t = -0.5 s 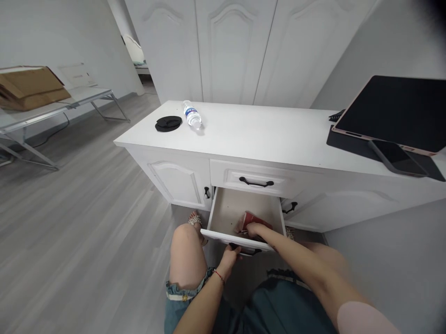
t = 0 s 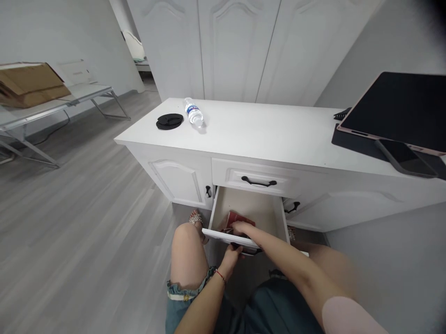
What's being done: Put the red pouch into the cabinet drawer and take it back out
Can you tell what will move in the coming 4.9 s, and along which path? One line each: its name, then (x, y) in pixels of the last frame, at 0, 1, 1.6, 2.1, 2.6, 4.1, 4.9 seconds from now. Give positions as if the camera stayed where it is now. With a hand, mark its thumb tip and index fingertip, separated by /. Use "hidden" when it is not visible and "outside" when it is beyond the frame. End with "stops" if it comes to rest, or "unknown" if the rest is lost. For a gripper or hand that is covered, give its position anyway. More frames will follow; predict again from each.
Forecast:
red patterned cloth pouch: (237, 223) (223, 216) (239, 217) (261, 221) (276, 225) (277, 234) (226, 221)
white drawer with black handle: (247, 238) hidden (251, 217) stops
right hand: (233, 238)/(229, 233) (232, 226)/(220, 222) (245, 229)/(238, 229) (270, 238)/(257, 233) (283, 246)/(272, 236) (264, 232)/(267, 226) (222, 232)/(218, 223)

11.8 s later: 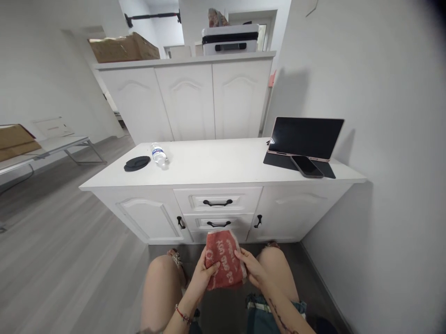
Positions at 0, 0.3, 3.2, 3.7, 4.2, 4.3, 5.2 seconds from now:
red patterned cloth pouch: (224, 260) (224, 260) hidden (257, 204) (213, 214) (204, 228) (198, 212)
white drawer with black handle: (218, 199) (218, 199) (220, 224) (220, 237) (221, 245) stops
left hand: (220, 261)/(214, 244) (209, 250)/(217, 249) (210, 231)/(210, 235) (209, 247)/(210, 251) (208, 258)/(210, 263) stops

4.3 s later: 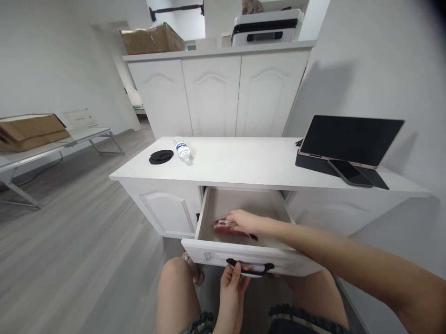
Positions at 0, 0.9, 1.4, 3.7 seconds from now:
red patterned cloth pouch: (232, 229) (221, 210) (241, 198) (244, 213)
right hand: (235, 225)/(231, 224) (228, 218)/(217, 223) (241, 208)/(232, 205) (242, 211)/(235, 211)

